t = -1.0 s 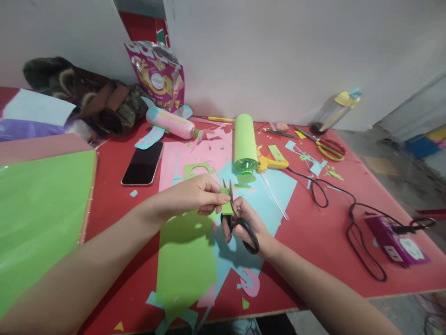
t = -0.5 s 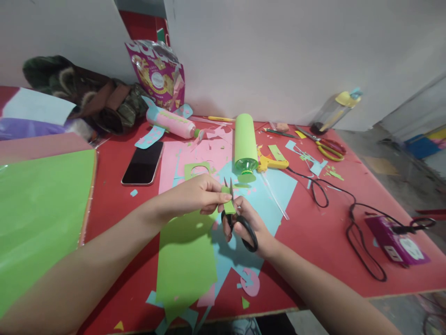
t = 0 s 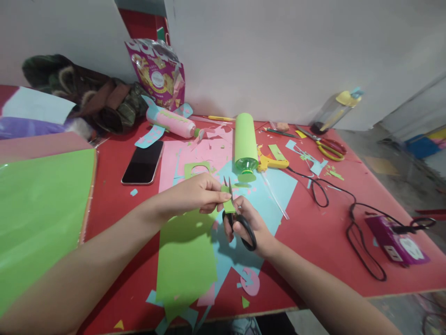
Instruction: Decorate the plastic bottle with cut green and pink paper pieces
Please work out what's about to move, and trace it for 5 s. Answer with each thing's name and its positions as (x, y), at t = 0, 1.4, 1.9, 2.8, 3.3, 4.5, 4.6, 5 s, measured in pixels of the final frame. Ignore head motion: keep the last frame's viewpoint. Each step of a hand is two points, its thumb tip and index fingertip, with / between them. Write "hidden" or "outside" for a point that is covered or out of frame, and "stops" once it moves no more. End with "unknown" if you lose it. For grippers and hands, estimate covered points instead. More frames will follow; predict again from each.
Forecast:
black-handled scissors: (234, 216) (229, 222) (226, 226) (223, 214) (226, 220) (227, 216) stops
small green paper strip: (231, 205) (212, 213) (203, 220) hidden hidden (240, 210) stops
small green paper strip: (226, 197) (215, 199) (209, 209) (218, 198) (225, 195) (229, 183) stops
left hand: (233, 197)/(214, 213) (221, 209)/(199, 215) (215, 219)/(188, 220) (223, 203)/(204, 204) (232, 194)/(215, 196) (224, 185)/(225, 186) (225, 188)/(224, 190) (219, 185)/(215, 185)
right hand: (235, 225)/(236, 216) (229, 237)/(233, 221) (226, 242)/(231, 224) (223, 217)/(221, 201) (230, 206)/(230, 207) (244, 197)/(240, 204) (243, 196)/(239, 203) (252, 188)/(249, 193)

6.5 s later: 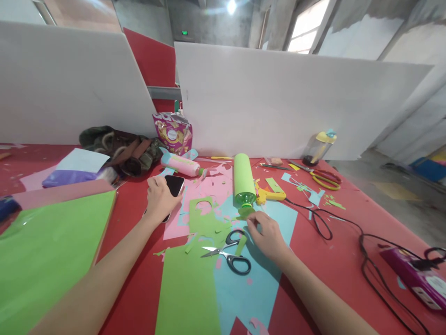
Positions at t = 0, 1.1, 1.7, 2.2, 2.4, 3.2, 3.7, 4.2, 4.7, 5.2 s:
green paper-wrapped bottle: (244, 181) (244, 181) (227, 177) (226, 177) (225, 176) (222, 173) (227, 175) stops
yellow hot glue gun: (266, 195) (266, 195) (266, 195) (266, 195) (263, 193) (266, 192) (267, 201) (266, 216) (255, 233) (255, 231)
black smartphone: (171, 191) (162, 202) stops
left hand: (182, 190)/(166, 180) (236, 216)/(240, 206) (222, 212)/(227, 199) (224, 207)/(221, 203) (222, 206)/(222, 200) (216, 196)/(220, 188) (217, 196)/(219, 193) (219, 204)/(223, 199) (221, 206)/(221, 203) (220, 205)/(221, 205)
right hand: (251, 220)/(248, 225) (241, 208)/(239, 205) (229, 206)/(233, 202) (249, 201)/(246, 199) (274, 199)/(269, 192) (273, 201)/(269, 189) (255, 207)/(257, 204) (257, 219)/(255, 214) (259, 230)/(253, 224) (262, 228)/(258, 225)

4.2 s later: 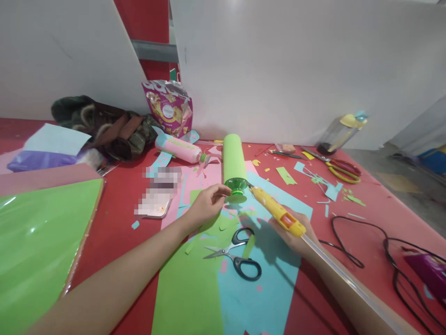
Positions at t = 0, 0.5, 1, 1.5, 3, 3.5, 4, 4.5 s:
yellow hot glue gun: (280, 214) (266, 232) (266, 230) (264, 230) (273, 209) (278, 199) stops
left hand: (226, 199)/(230, 193) (228, 201)/(228, 198) (227, 200)/(228, 199) (228, 200)/(228, 199) (227, 200)/(228, 196) (227, 202)/(228, 198) (224, 202)/(228, 198) (220, 192)/(231, 186)
right hand: (272, 219)/(268, 212) (272, 231)/(265, 223) (276, 228)/(270, 224) (276, 229)/(272, 228) (286, 216)/(280, 203) (289, 205)/(287, 197) (249, 244)/(249, 245) (251, 250)/(254, 245)

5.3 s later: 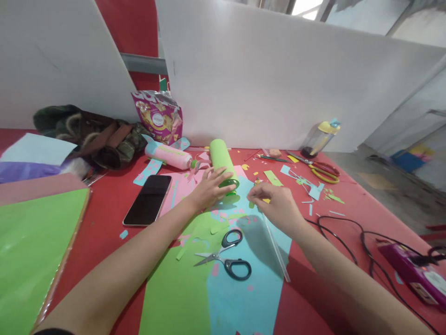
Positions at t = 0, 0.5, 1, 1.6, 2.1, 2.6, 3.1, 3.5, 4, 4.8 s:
small green paper strip: (252, 203) (246, 191) (251, 203) (248, 205) (249, 206) (249, 205) (249, 205) (249, 203) (248, 195) (247, 194)
right hand: (251, 197)/(249, 200) (252, 190)/(245, 193) (248, 199)/(243, 206) (245, 202)/(243, 211) (246, 201)/(244, 212) (248, 200)/(247, 211) (247, 200)/(248, 210) (246, 200)/(246, 208) (243, 197)/(246, 194) (231, 220)/(225, 221)

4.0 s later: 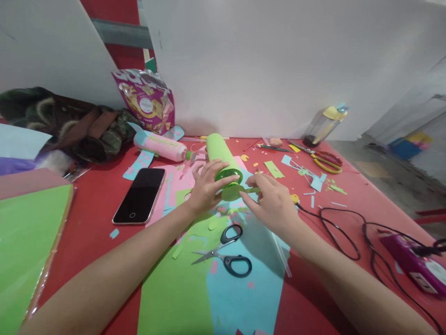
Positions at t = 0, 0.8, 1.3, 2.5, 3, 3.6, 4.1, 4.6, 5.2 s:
small green paper strip: (249, 190) (248, 188) (244, 181) (215, 171) (207, 169) (204, 184) (212, 194) (214, 198) (214, 199)
small green paper strip: hidden hidden hidden (231, 203) (242, 202) (246, 194) (242, 201) stops
left hand: (228, 184)/(237, 177) (227, 184)/(235, 175) (228, 184)/(228, 170) (229, 180)/(232, 171) (231, 180)/(230, 172) (237, 182)/(230, 174) (243, 188)/(236, 181) (242, 190)/(238, 185) (243, 190)/(240, 185)
right hand: (244, 191)/(246, 189) (230, 216)/(224, 217) (228, 218)/(223, 219) (238, 203)/(245, 208) (242, 196)/(247, 197) (251, 191)/(249, 194) (243, 202)/(245, 207) (242, 206)/(246, 211) (245, 206)/(249, 211)

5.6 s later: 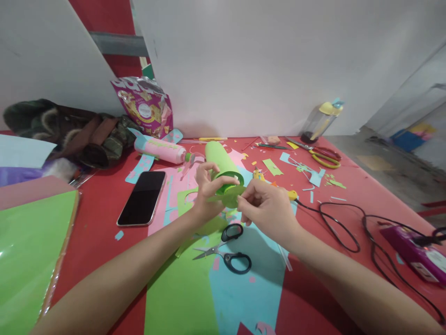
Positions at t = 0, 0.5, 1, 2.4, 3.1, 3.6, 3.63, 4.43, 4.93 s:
green paper-wrapped bottle: (222, 166) (221, 166) (220, 164) (233, 159) (233, 161) stops
small green paper strip: (240, 200) (240, 200) (248, 195) (247, 179) (250, 190) (252, 199) stops
green paper scrap with round cutout: (185, 203) (185, 203) (185, 203) (185, 203) (185, 203) (193, 216) (193, 216) (198, 221) (196, 224)
left hand: (241, 188)/(236, 184) (241, 188)/(238, 184) (240, 185)/(234, 181) (218, 186)/(237, 183) (207, 177)/(219, 184) (190, 197)/(194, 197) (189, 197)/(192, 197) (189, 211)/(192, 197) (194, 199)/(189, 197)
right hand: (242, 203)/(245, 207) (243, 203)/(244, 207) (239, 194)/(250, 195) (250, 181)/(242, 175) (250, 193)/(242, 195) (239, 243)/(233, 238) (238, 245)/(232, 240) (248, 253)/(237, 260) (249, 245)/(240, 255)

